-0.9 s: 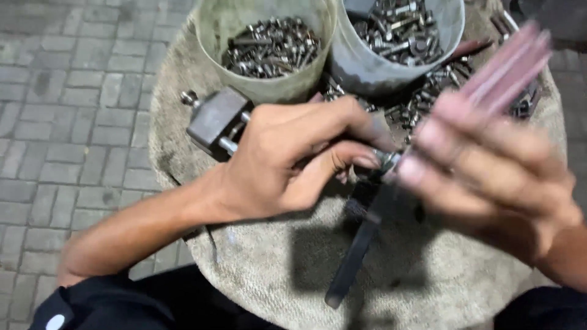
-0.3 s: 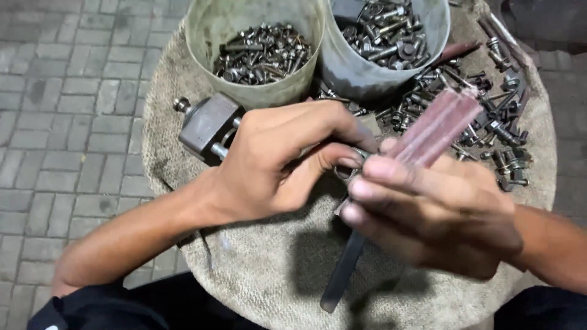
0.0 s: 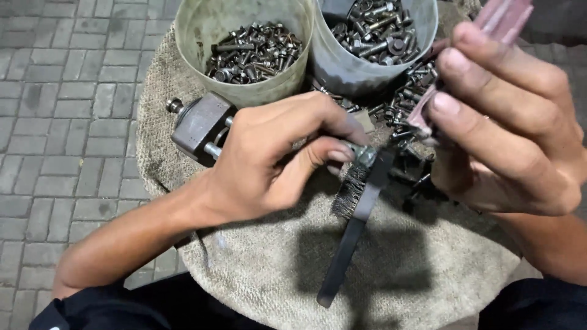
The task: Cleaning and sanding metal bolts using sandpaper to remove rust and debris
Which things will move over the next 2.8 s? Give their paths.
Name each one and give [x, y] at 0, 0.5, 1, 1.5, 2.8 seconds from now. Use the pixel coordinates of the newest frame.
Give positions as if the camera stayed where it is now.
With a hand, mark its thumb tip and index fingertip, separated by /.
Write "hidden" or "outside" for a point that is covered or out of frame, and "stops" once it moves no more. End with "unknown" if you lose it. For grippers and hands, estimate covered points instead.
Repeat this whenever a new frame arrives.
folded reddish sandpaper: [477, 60] [427, 80] [406, 106] [407, 123] [413, 68]
metal hex bolt: [361, 153] [359, 148] [351, 149] [348, 150] [352, 127]
left hand: [345, 143]/[355, 143] [347, 139]/[355, 139] [342, 141]/[350, 142] [337, 140]/[349, 145] [338, 122]/[346, 108]
right hand: [436, 124]/[442, 103] [389, 175]/[368, 165] [382, 181]/[371, 167] [384, 187]/[360, 177] [411, 121]/[414, 97]

